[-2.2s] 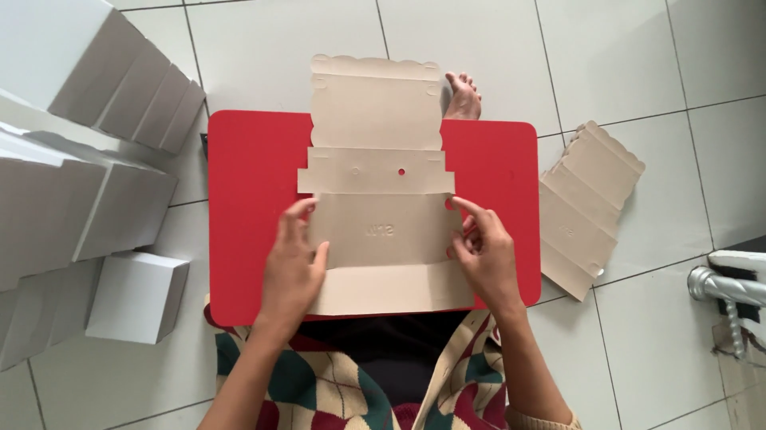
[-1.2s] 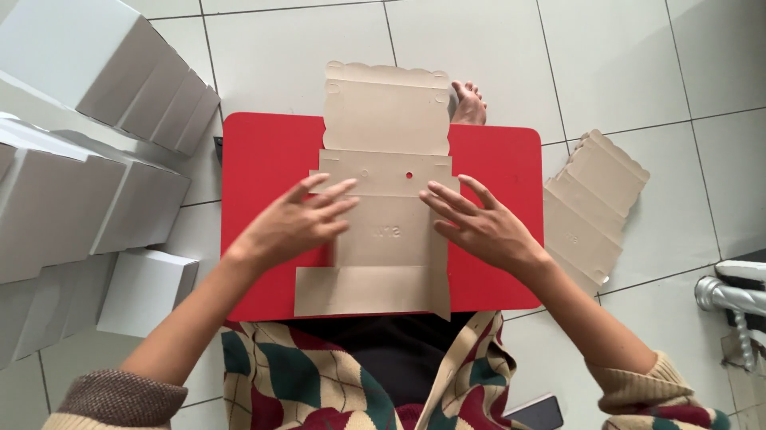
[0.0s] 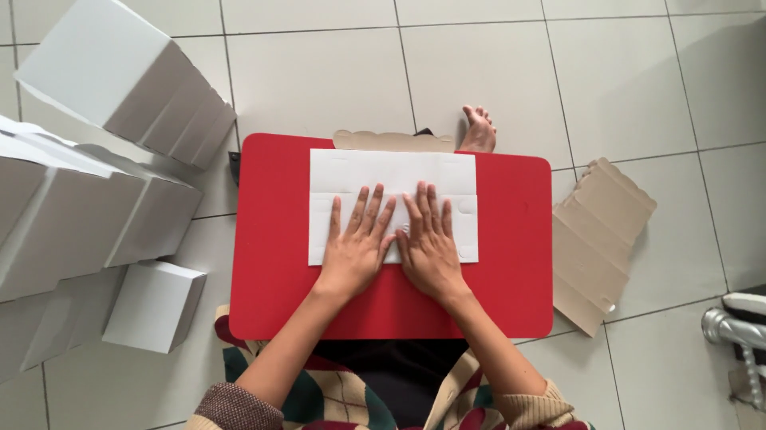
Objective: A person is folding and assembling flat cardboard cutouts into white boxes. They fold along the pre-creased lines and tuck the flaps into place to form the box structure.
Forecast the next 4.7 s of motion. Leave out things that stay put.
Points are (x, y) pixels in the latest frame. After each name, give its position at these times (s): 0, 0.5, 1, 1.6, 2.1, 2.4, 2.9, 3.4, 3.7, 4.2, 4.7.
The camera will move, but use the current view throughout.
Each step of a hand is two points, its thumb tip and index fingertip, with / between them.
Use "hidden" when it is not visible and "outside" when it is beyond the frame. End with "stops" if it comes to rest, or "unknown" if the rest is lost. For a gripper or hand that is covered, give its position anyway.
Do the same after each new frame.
white and brown cardboard box cutout: (393, 201) (394, 203) (387, 213) (388, 260) (399, 255) (403, 252) (399, 257) (397, 256) (390, 253) (398, 261) (397, 270)
left hand: (395, 236)/(396, 198) (369, 248)/(320, 202) (267, 192)/(256, 179) (361, 252)/(339, 220) (366, 251)/(342, 216) (359, 237)/(331, 205) (348, 236)/(350, 204) (385, 238)/(382, 213) (332, 240)/(338, 203) (377, 160)/(384, 135) (385, 173)/(393, 161)
right hand: (397, 232)/(404, 195) (476, 192)/(496, 166) (504, 223)/(514, 175) (436, 247)/(456, 230) (455, 237)/(469, 233) (460, 243)/(474, 240) (445, 235)/(460, 226) (410, 239)/(421, 219) (446, 228)/(441, 209) (456, 230)/(450, 207) (422, 188)/(419, 158)

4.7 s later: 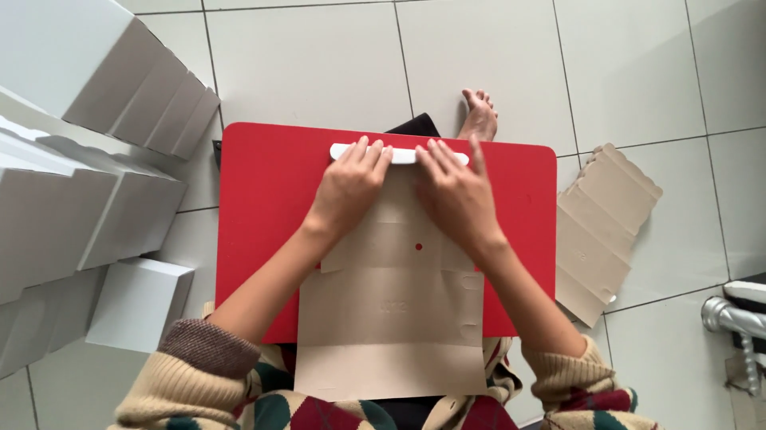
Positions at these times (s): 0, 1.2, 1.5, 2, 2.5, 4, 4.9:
white and brown cardboard box cutout: (393, 269) (391, 268) (392, 269) (394, 265) (397, 268) (396, 262) (394, 301)
left hand: (379, 166)/(388, 153) (361, 128)/(371, 109) (366, 140)/(366, 109) (357, 184)/(345, 139) (350, 177)/(352, 130) (380, 135)/(363, 128) (333, 277)/(378, 276)
right hand: (419, 182)/(416, 149) (431, 137)/(434, 122) (437, 136)/(439, 119) (450, 184)/(457, 149) (457, 184)/(464, 149) (439, 154)/(455, 147) (477, 301)/(443, 278)

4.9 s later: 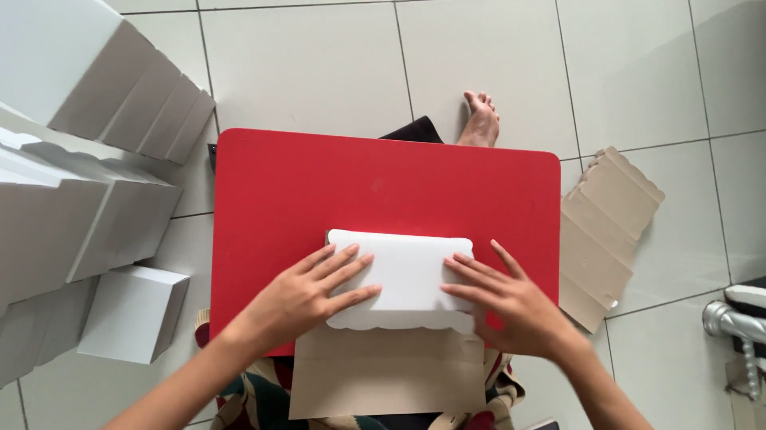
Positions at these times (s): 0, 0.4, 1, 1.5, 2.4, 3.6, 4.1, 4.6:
white and brown cardboard box cutout: (395, 311) (392, 305) (390, 307) (392, 295) (352, 261) (343, 270) (340, 271) (330, 260)
left hand: (331, 286)/(378, 286) (326, 281)/(379, 268) (326, 296)/(391, 247) (338, 212)/(350, 199) (441, 270)/(432, 273) (431, 245)/(428, 246) (435, 249)/(440, 243) (438, 258)/(445, 240)
right hand: (479, 310)/(445, 287) (451, 319)/(429, 272) (443, 314)/(413, 252) (466, 242)/(462, 229) (456, 243)/(447, 227) (462, 252)/(456, 239) (459, 251)/(453, 240) (451, 253)/(445, 238)

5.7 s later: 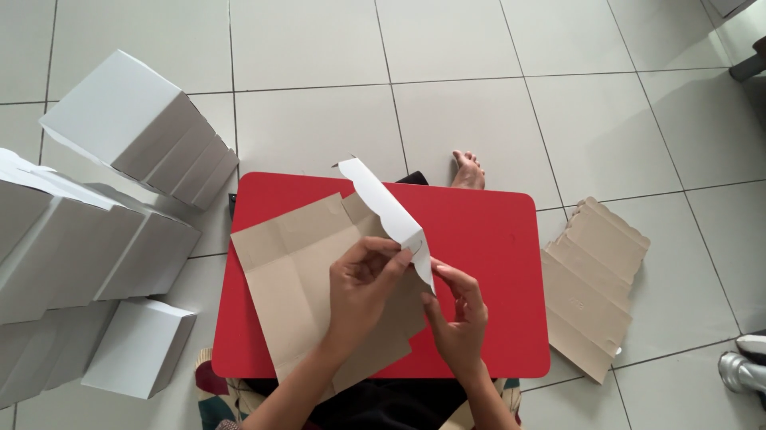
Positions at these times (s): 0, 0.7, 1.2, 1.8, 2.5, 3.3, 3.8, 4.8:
white and brown cardboard box cutout: (335, 269) (363, 243) (368, 250) (363, 239) (357, 229) (355, 240) (352, 243) (358, 237)
left hand: (409, 255)/(404, 254) (423, 240)/(426, 221) (443, 330)/(427, 275) (448, 304)/(422, 247) (431, 242)/(409, 246) (419, 275)/(386, 245) (381, 288)/(418, 274) (432, 274)/(408, 251)
right hand: (424, 292)/(438, 268) (430, 281)/(435, 257) (446, 262)/(450, 250) (435, 275)/(438, 247) (439, 276)/(453, 260) (431, 276)/(435, 291) (424, 274)/(433, 291) (419, 280)/(451, 262)

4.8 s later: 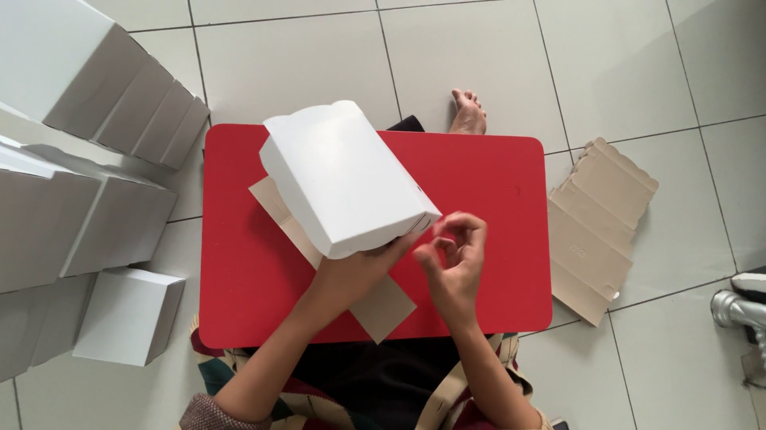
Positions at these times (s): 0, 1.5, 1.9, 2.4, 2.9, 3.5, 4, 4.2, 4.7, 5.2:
white and brown cardboard box cutout: (345, 201) (382, 170) (369, 173) (366, 176) (377, 161) (377, 164) (361, 193) (353, 187) (348, 193) (355, 189)
left hand: (430, 240)/(402, 214) (413, 249)/(403, 234) (414, 244)/(399, 221) (413, 239)/(396, 207) (412, 234)/(414, 203) (385, 214)/(371, 187) (416, 248)/(337, 160) (415, 257)/(355, 165) (387, 211)/(365, 195) (383, 200)/(374, 199)
right hand: (415, 246)/(449, 222) (434, 238)/(449, 234) (436, 234)/(437, 236) (427, 234)/(429, 233) (433, 245)/(429, 232) (394, 260)/(478, 199) (384, 280)/(443, 219) (386, 275)/(439, 209) (448, 229)/(445, 219) (452, 230)/(453, 223)

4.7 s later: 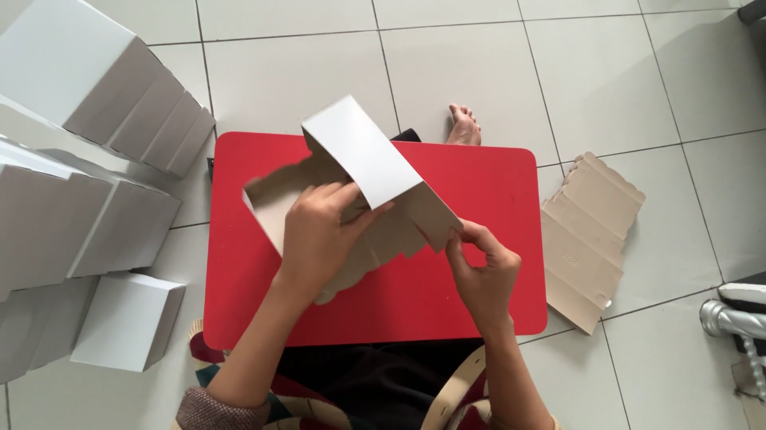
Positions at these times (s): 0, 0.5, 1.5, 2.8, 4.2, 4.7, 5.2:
white and brown cardboard box cutout: (353, 197) (360, 193) (356, 188) (362, 182) (349, 219) (346, 222) (341, 237)
left hand: (390, 214)/(370, 199) (387, 204)/(378, 203) (395, 223)/(403, 215) (421, 227)/(398, 206) (407, 264)/(403, 250) (392, 242)/(390, 250) (392, 236)/(390, 214)
right hand: (448, 233)/(445, 223) (452, 234)/(453, 226) (417, 217)/(421, 230) (411, 218)/(415, 219) (391, 236)/(440, 177) (426, 217)/(436, 180) (401, 234)/(405, 218)

